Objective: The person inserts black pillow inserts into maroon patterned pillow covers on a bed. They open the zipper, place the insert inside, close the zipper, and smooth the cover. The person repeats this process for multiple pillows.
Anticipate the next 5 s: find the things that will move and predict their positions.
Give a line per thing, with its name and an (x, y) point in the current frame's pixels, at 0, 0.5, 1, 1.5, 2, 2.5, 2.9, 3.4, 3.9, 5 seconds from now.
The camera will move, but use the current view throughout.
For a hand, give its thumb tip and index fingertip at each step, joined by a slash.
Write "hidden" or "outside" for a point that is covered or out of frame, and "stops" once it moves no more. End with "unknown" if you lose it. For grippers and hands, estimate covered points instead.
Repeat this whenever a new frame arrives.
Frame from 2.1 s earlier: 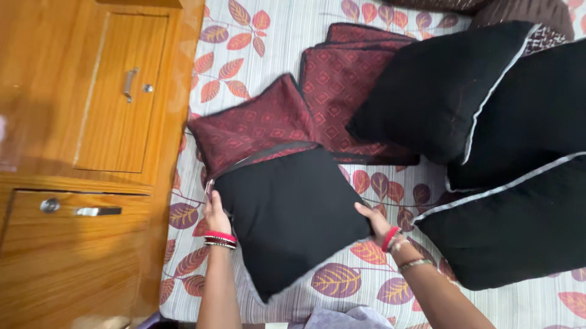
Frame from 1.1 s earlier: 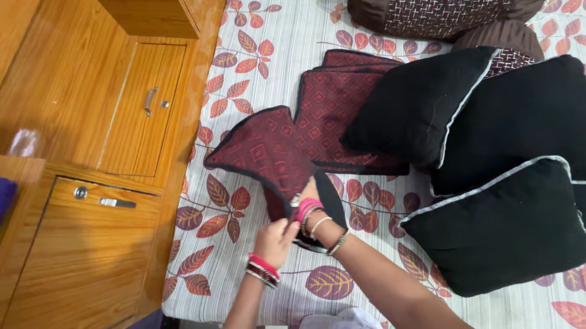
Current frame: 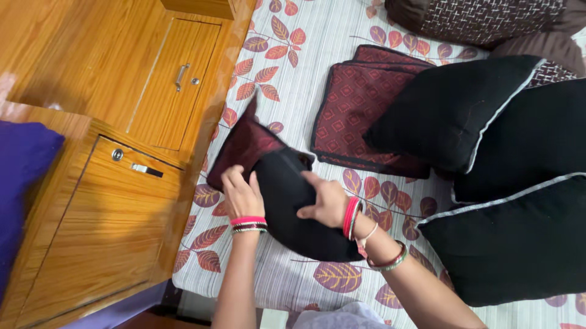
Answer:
black pillow insert: (298, 208) (287, 205) (293, 227) (283, 240) (289, 243) (300, 218) (297, 220) (332, 217) (319, 179) (356, 190)
maroon patterned pillow cover: (245, 151) (242, 133) (243, 147) (232, 159) (243, 169) (250, 153) (264, 152) (316, 157) (297, 125) (313, 138)
left hand: (254, 175)/(239, 169) (268, 143)/(268, 138) (286, 172)/(284, 171) (263, 188)/(259, 184) (281, 199)/(279, 199) (295, 161)/(294, 162) (323, 173)/(321, 173) (286, 199)/(270, 196) (262, 167)/(260, 168) (336, 168)/(336, 175)
right hand: (303, 215)/(307, 176) (278, 240)/(283, 171) (271, 234)/(269, 194) (250, 248)/(254, 199) (272, 225)/(267, 209) (276, 225)/(284, 184) (295, 191)/(297, 174) (366, 181)/(371, 184) (360, 169)/(351, 174) (319, 169)/(324, 165)

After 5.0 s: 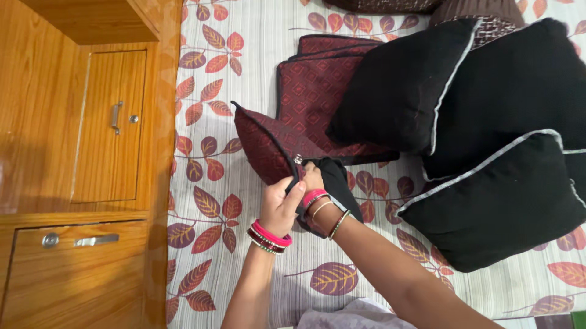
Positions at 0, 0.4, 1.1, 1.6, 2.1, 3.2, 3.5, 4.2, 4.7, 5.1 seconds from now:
black pillow insert: (334, 187) (283, 206) (247, 258) (232, 253) (251, 217) (273, 194) (281, 208) (315, 232) (315, 246) (323, 235)
maroon patterned pillow cover: (275, 151) (250, 180) (238, 205) (220, 197) (229, 186) (268, 183) (281, 192) (285, 208) (282, 214) (283, 201)
left hand: (300, 183)/(304, 189) (195, 226)/(201, 225) (298, 256)/(304, 245) (285, 230)/(282, 220) (271, 211)/(251, 202) (320, 176)/(319, 152) (324, 188)/(326, 169) (301, 272)/(287, 267) (281, 241)/(267, 233) (315, 228)/(313, 225)
right hand: (293, 176)/(297, 170) (241, 229)/(231, 198) (307, 215)/(306, 203) (284, 221)/(275, 214) (293, 179)/(294, 171) (342, 179)/(334, 167) (352, 205)/(354, 198) (355, 234)/(356, 223) (339, 195)/(332, 177) (330, 205)/(315, 186)

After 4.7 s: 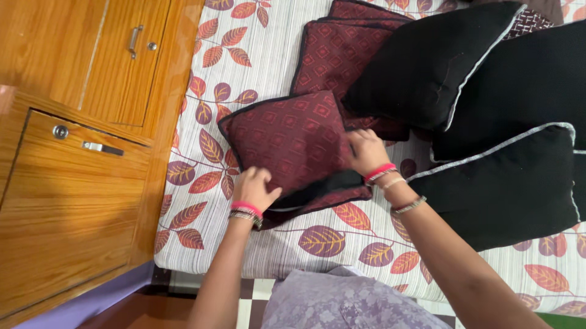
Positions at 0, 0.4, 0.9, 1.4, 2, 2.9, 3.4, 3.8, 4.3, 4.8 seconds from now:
black pillow insert: (316, 192) (324, 184) (336, 177) (309, 205) (323, 177) (313, 94) stops
maroon patterned pillow cover: (291, 154) (292, 149) (288, 147) (289, 162) (294, 146) (304, 110) stops
left hand: (280, 191)/(268, 182) (314, 188)/(312, 184) (333, 197)/(329, 170) (326, 203)/(322, 189) (320, 197)/(319, 196) (302, 140)/(297, 119) (300, 135)/(289, 116) (291, 124)/(284, 105) (293, 132)/(289, 114) (303, 139)/(298, 120)
right hand: (344, 158)/(342, 140) (333, 168)/(322, 146) (324, 155)/(321, 150) (319, 195)/(308, 193) (325, 220)/(323, 222) (302, 145)/(308, 120) (312, 132)/(327, 110) (315, 123)/(324, 102) (308, 133)/(313, 111) (299, 146)/(304, 122)

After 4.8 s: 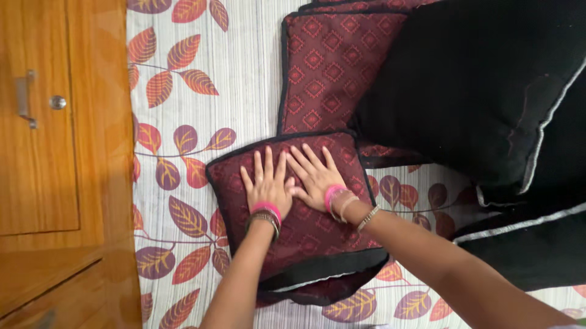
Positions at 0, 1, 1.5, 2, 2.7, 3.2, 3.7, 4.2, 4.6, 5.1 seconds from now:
left hand: (292, 178)/(280, 151) (263, 187)/(250, 158) (275, 174)/(263, 147) (288, 145)/(274, 117) (268, 179)/(258, 148) (288, 169)/(283, 137) (283, 183)/(280, 143) (297, 245)/(290, 208) (286, 233)/(271, 205) (241, 301)/(226, 288)
right hand: (289, 191)/(289, 154) (312, 182)/(308, 149) (300, 175)/(292, 142) (285, 161)/(280, 125) (315, 177)/(309, 143) (295, 162)/(287, 128) (297, 174)/(283, 139) (315, 242)/(294, 208) (290, 231)/(288, 189) (250, 289)/(238, 276)

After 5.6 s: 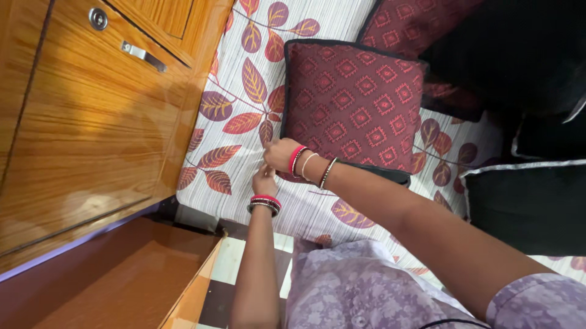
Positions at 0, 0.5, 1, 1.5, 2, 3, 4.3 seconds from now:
maroon patterned pillow cover: (353, 110) (350, 116) (347, 121) (359, 131) (363, 133) (407, 96) (434, 36)
left hand: (273, 167)/(271, 163) (274, 156)/(272, 159) (274, 158)/(270, 162) (342, 187)/(353, 158) (345, 206)/(346, 161) (347, 174)/(324, 122) (376, 117)/(372, 92)
right hand: (271, 160)/(274, 157) (283, 170)/(278, 165) (345, 191)/(338, 185) (348, 179)/(351, 175) (376, 193)/(378, 197) (418, 153)/(428, 131) (374, 117)/(383, 92)

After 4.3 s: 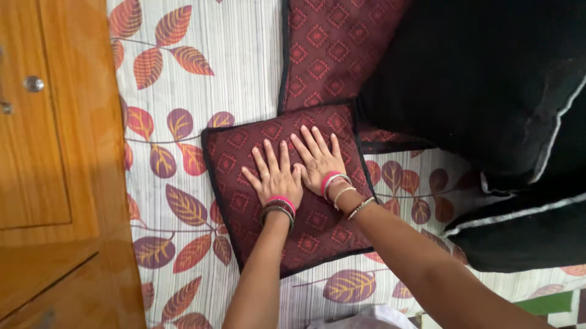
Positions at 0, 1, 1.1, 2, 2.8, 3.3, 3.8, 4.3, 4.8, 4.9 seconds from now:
maroon patterned pillow cover: (288, 187) (288, 187) (288, 187) (285, 186) (88, 41) (69, 25) stops
maroon patterned pillow cover: (334, 50) (334, 50) (334, 50) (334, 50) (334, 50) (334, 50) (326, 60) (267, 274) outside outside
left hand: (298, 165)/(282, 139) (293, 136)/(279, 104) (283, 114)/(263, 84) (267, 221)/(229, 205) (74, 130)/outside (272, 118)/(256, 114) (282, 125)/(282, 131) outside/(210, 280) outside unknown
right hand: (297, 164)/(294, 133) (281, 127)/(284, 92) (275, 105)/(285, 69) (328, 185)/(346, 163) (258, 95)/(275, 54) (347, 114)/(351, 88) (387, 107)/(380, 76) (337, 239)/(356, 190) (340, 249)/(325, 248) (324, 255)/(313, 255)

